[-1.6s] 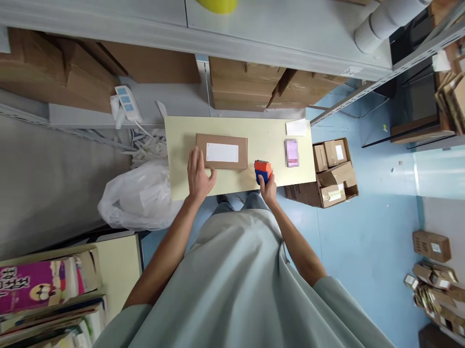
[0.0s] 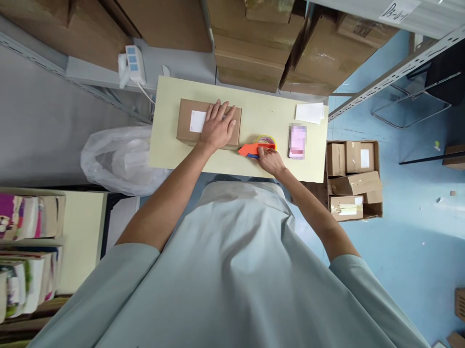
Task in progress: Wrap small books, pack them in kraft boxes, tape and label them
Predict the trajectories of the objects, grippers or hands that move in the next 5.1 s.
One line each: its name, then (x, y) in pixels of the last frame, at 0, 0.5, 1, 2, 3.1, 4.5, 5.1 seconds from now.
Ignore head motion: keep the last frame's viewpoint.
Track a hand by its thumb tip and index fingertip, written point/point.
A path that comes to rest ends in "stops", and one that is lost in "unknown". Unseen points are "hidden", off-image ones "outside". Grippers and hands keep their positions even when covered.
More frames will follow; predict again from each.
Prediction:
orange and blue tape dispenser: (257, 149) (246, 159) (238, 166) (254, 139) (249, 143) (242, 160) (255, 136)
left hand: (237, 121)/(236, 107) (241, 129)/(244, 119) (238, 133)/(245, 127) (239, 132)/(241, 122) (228, 113)/(232, 111) (239, 132)/(244, 129) (242, 138)/(245, 131)
right hand: (253, 154)/(259, 151) (242, 165)/(248, 158) (248, 163)/(244, 161) (259, 135)/(261, 128) (253, 138)/(254, 137) (251, 155)/(248, 154) (259, 131)/(261, 128)

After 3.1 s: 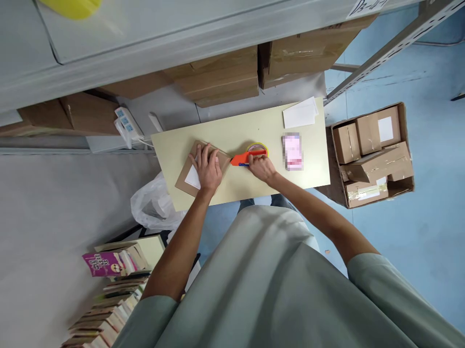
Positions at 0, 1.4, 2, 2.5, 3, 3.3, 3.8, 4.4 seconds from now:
small kraft cardboard box: (202, 170) (205, 169) (207, 170) (203, 170) (209, 178) (204, 187) (204, 187) (211, 177)
orange and blue tape dispenser: (249, 157) (248, 175) (253, 148) (248, 150) (250, 147) (233, 95) outside outside
left hand: (217, 158)/(220, 150) (232, 171)/(237, 162) (238, 173)/(239, 163) (234, 171)/(236, 160) (241, 186)/(244, 174) (232, 156)/(221, 129) (145, 99)/(87, 13) (200, 144)/(191, 142)
right hand: (248, 165)/(250, 160) (251, 180)/(249, 177) (252, 156)/(254, 149) (251, 157)/(247, 155) (242, 157)/(248, 150) (216, 118)/(236, 99) outside (243, 171)/(242, 176)

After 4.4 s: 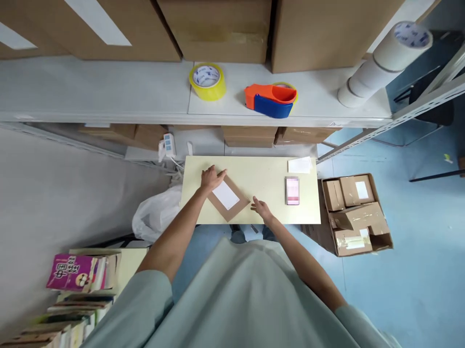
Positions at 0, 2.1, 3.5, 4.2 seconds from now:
small kraft cardboard box: (226, 196) (246, 206) (247, 195) (247, 192)
left hand: (226, 170)/(218, 167) (224, 208)/(231, 200) (270, 182)/(261, 166) (289, 171)/(285, 163)
right hand: (254, 195)/(250, 201) (266, 205)/(265, 208) (305, 178)/(304, 177) (304, 169)/(306, 165)

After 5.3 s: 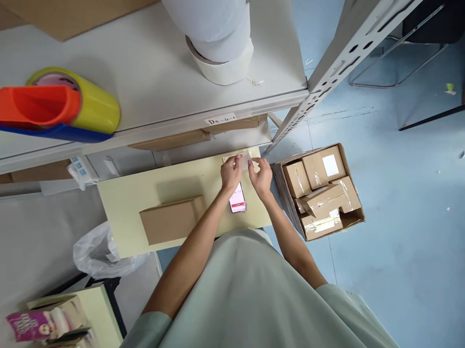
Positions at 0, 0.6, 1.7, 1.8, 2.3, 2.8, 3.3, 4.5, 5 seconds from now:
white adhesive label: (244, 161) (260, 157) (231, 229) (222, 236) (202, 255) (185, 266) (126, 298) (56, 298) (49, 307)
left hand: (238, 156)/(244, 156) (245, 171)/(253, 156) (205, 256)/(212, 251) (201, 266)/(207, 262) (186, 294)/(193, 287) (178, 303)/(185, 299) (139, 310)/(146, 308) (6, 279)/(15, 271) outside
right hand: (250, 161)/(250, 160) (268, 157)/(267, 163) (251, 218)/(261, 223) (243, 224)/(256, 227) (222, 238)/(236, 239) (201, 249)/(214, 242) (124, 322)/(136, 312) (35, 315)/(66, 302) (29, 332)/(67, 317)

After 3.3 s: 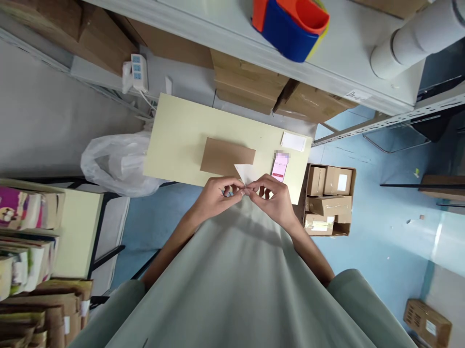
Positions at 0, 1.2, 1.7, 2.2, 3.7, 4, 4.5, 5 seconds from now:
white adhesive label: (246, 175) (183, 150) (177, 153) (187, 154) (235, 164) (231, 170) (228, 164) (229, 162)
label backing paper: hidden (56, 108) outside hidden hidden hidden hidden hidden
left hand: (244, 191)/(244, 195) (62, 124)/(69, 122) (16, 78)/outside unknown
right hand: (244, 190)/(245, 190) (184, 149)/(195, 156) (180, 158)/(193, 168) (195, 157)/(203, 164) (251, 169)/(251, 176) (247, 174)/(247, 180) (243, 166)/(243, 173) (244, 166)/(243, 170)

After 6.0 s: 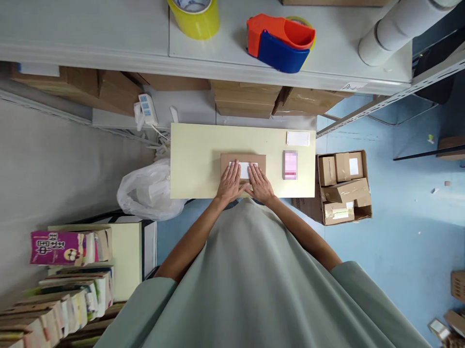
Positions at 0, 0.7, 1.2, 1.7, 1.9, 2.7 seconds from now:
small kraft cardboard box: (243, 168) (243, 171) (241, 172) (257, 177) (256, 177) (264, 197)
white adhesive label: (243, 170) (243, 173) (241, 174) (249, 177) (253, 179) (269, 186)
left hand: (247, 182)/(240, 164) (237, 185)/(235, 168) unknown
right hand: (244, 186)/(247, 167) (247, 187)/(244, 172) (260, 190)/(267, 175) (281, 179)/(277, 174) (276, 176)/(277, 173) (286, 205)/(285, 196)

